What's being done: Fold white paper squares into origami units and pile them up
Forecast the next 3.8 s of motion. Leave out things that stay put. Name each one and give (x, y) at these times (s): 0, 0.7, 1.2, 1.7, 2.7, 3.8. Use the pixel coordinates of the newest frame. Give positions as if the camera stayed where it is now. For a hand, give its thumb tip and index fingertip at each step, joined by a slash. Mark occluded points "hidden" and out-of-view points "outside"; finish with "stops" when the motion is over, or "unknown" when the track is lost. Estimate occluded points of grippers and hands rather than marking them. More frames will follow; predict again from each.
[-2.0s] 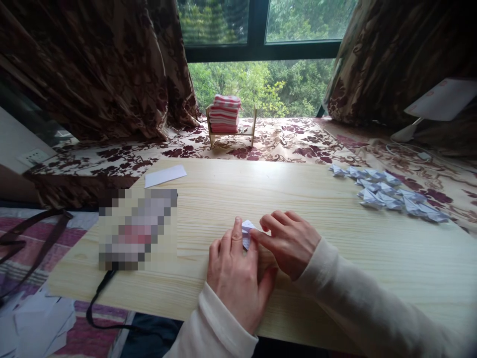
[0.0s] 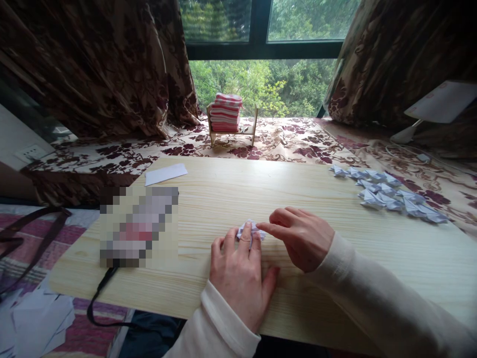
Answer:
folded white paper piece: (251, 234) (249, 231) (249, 235) (250, 235) (253, 236) (253, 244)
left hand: (273, 262)/(259, 233) (273, 263)/(260, 234) (249, 250)/(245, 230) (245, 249)/(254, 236) (243, 230)/(241, 235) (248, 242)/(244, 240)
right hand: (277, 234)/(257, 230) (271, 240)/(254, 236) (271, 237)/(258, 238) (272, 234)/(260, 239) (270, 235)/(259, 241) (258, 231)/(255, 229)

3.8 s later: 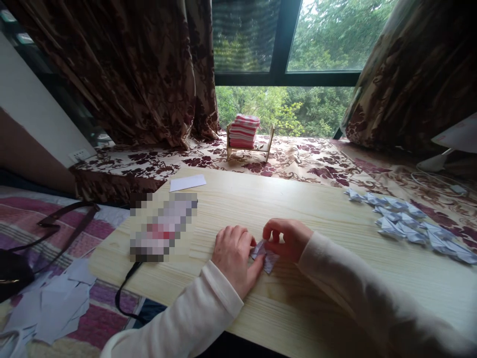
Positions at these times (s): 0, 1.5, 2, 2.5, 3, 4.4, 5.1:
folded white paper piece: (264, 256) (293, 238) (290, 236) (288, 234) (289, 239) (289, 244) (292, 236)
left hand: (260, 253)/(256, 250) (289, 229)/(286, 238) (287, 233)/(289, 231) (286, 226)/(285, 232) (290, 228)/(287, 234) (293, 223)/(288, 233) (290, 230)/(291, 239)
right hand: (269, 244)/(266, 242) (294, 228)/(289, 234) (297, 227)/(293, 234) (293, 227)/(288, 233) (292, 231)/(297, 244) (293, 229)/(295, 242) (295, 223)/(291, 232)

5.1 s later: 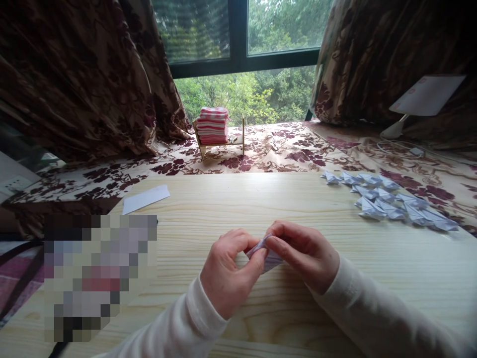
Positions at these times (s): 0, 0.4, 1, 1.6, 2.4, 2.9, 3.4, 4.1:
folded white paper piece: (266, 256) (264, 255) (268, 261) (270, 253) (270, 266) (271, 272) (272, 271) (270, 260)
left hand: (262, 249)/(266, 260) (260, 249)/(263, 261) (262, 247)/(265, 263) (259, 249)/(265, 252) (259, 249)/(264, 271) (259, 254)/(263, 276) (260, 255)/(262, 276) (254, 244)/(263, 254)
right hand: (266, 240)/(265, 250) (263, 241)/(265, 252) (266, 241)/(268, 251) (274, 233)/(277, 244) (268, 244)/(272, 258) (269, 246)/(274, 262) (266, 242)/(274, 261) (272, 238)/(275, 249)

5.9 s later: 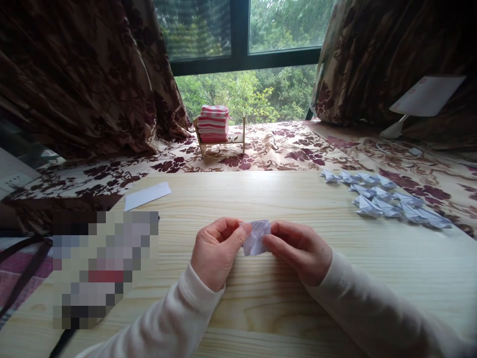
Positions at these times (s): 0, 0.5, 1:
folded white paper piece: (257, 238) (265, 243) (270, 251)
left hand: (254, 227)/(250, 230) (271, 249)/(265, 269) (275, 256)/(275, 277)
right hand: (264, 238)/(265, 250) (265, 238)/(269, 247) (267, 232)/(280, 254)

